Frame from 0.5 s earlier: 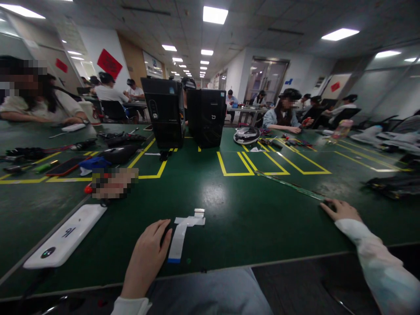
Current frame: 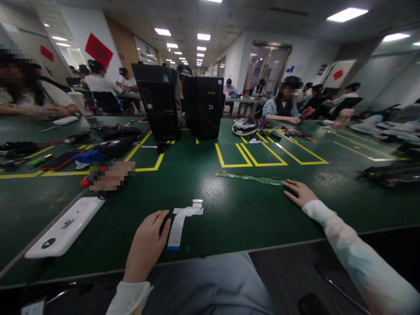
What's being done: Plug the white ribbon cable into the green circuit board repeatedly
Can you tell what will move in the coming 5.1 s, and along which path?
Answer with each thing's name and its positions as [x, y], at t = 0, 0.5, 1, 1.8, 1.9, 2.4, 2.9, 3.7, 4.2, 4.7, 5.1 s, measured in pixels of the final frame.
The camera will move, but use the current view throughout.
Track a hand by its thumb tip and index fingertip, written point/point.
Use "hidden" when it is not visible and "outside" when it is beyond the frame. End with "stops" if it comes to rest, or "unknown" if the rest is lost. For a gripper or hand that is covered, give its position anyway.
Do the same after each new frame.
white ribbon cable: [179, 220] [179, 220] [182, 218] [208, 201] [209, 201] [198, 229] [198, 227] [197, 231] [198, 231] [210, 200] [210, 201]
long green circuit board: [255, 179] [197, 185] [191, 187] [189, 186] stops
left hand: [170, 221]/[169, 211] [170, 221]/[169, 212] [179, 222]/[183, 211] [211, 212]/[213, 200] [211, 212]/[212, 199] [210, 211]/[212, 199] [209, 210]/[213, 198] [211, 213]/[212, 199] [212, 213]/[212, 198] [216, 211]/[213, 198] [217, 211]/[213, 197]
right hand: [285, 192]/[282, 183] [227, 191]/[226, 182] [220, 198]/[220, 185] [214, 198]/[211, 190] stops

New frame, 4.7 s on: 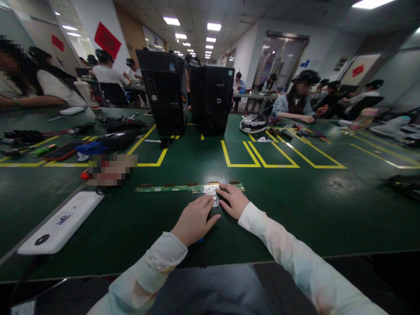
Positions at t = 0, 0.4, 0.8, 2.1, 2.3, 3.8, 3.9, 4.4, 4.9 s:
white ribbon cable: [214, 203] [213, 203] [213, 203] [197, 213] [197, 213] [309, 190] [310, 187] [313, 189] [273, 190]
long green circuit board: [190, 188] [190, 188] [189, 188] [190, 190] [189, 191] [324, 186] [325, 184] stops
left hand: [220, 215]/[217, 200] [221, 215]/[217, 199] [218, 214]/[216, 199] [159, 222]/[158, 210] stops
right hand: [220, 201]/[215, 191] [220, 202]/[215, 191] [221, 203]/[215, 191] [213, 207]/[207, 196] [213, 208]/[207, 195] [327, 199]/[326, 195] [328, 197]/[331, 195] [323, 192]/[330, 193] [283, 187]/[279, 181]

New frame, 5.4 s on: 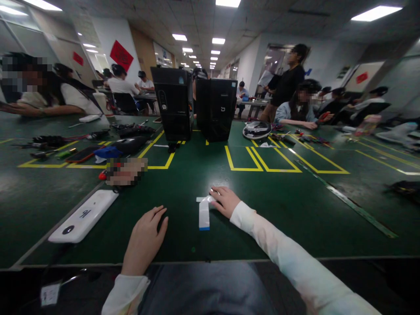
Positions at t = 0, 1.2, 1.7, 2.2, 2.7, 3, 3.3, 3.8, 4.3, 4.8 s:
white ribbon cable: [204, 208] [190, 215] [190, 215] [190, 215] [190, 215] [190, 215] [190, 215] [190, 215] [197, 207] [211, 202]
long green circuit board: [327, 186] [327, 186] [310, 191] [302, 195] [250, 184] [211, 184] [197, 187] [196, 187] stops
left hand: [168, 218]/[166, 210] [168, 218]/[166, 209] [168, 218]/[167, 209] [167, 218]/[166, 209] [167, 218]/[166, 209] [167, 218]/[166, 209] [167, 218]/[166, 209] [167, 218]/[166, 209] [195, 218]/[198, 206] [220, 216]/[218, 203]
right hand: [211, 203]/[209, 192] [333, 194]/[349, 197] [323, 203]/[326, 198] [325, 204]/[325, 201] [277, 200]/[274, 191] [238, 197]/[235, 188] [223, 200]/[222, 191] [220, 198]/[219, 189] [219, 200]/[217, 190] [219, 203]/[217, 191]

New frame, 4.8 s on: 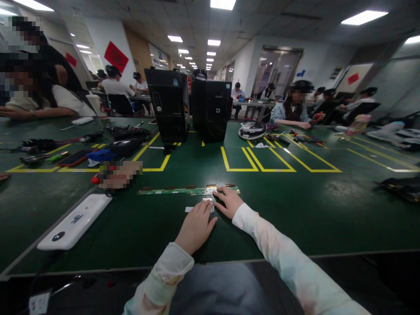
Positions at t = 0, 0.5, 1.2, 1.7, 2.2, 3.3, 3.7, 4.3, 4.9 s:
white ribbon cable: [206, 204] [204, 203] [202, 204] [195, 215] [195, 215] [307, 206] [314, 194] [311, 197] [223, 192]
long green circuit board: [189, 192] [188, 192] [187, 192] [188, 192] [186, 192] [315, 194] [328, 188] stops
left hand: [215, 217]/[214, 205] [219, 216]/[213, 202] [219, 216]/[214, 201] [179, 215]/[176, 202] [171, 218]/[169, 207] stops
right hand: [214, 204]/[213, 192] [216, 202]/[213, 194] [216, 203]/[212, 194] [216, 202]/[213, 193] [212, 204]/[207, 194] [327, 212]/[317, 208] [331, 200]/[335, 202] [323, 198]/[326, 199] [236, 186]/[232, 183]

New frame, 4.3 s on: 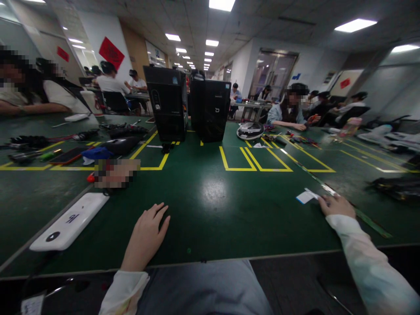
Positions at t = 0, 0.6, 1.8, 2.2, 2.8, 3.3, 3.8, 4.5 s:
white ribbon cable: [308, 196] [223, 191] [185, 224] stops
long green circuit board: [323, 185] [323, 184] [322, 184] [320, 185] [304, 194] [268, 189] [217, 193] [190, 189]
right hand: [318, 197]/[322, 198] [235, 185]/[231, 182] [317, 193]/[331, 194] [332, 202]/[344, 204] [338, 206]/[348, 205] [301, 196]/[302, 188] [248, 193]/[252, 186] [216, 197]/[223, 186]

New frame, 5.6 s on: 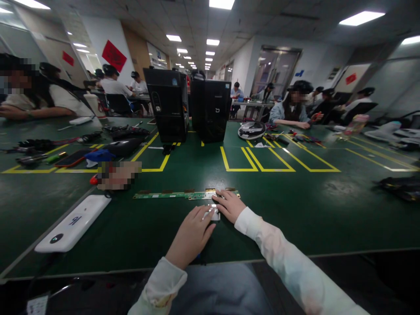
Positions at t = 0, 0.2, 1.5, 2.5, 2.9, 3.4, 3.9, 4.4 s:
white ribbon cable: [209, 214] [211, 210] [208, 208] [193, 238] [205, 208] [205, 207] [206, 210] [193, 221]
left hand: [213, 224]/[217, 211] [214, 223]/[216, 210] [212, 224]/[211, 206] [210, 220]/[213, 206] [216, 225]/[214, 209] [220, 226]/[213, 207] [208, 218]/[207, 202] [163, 221]/[162, 210]

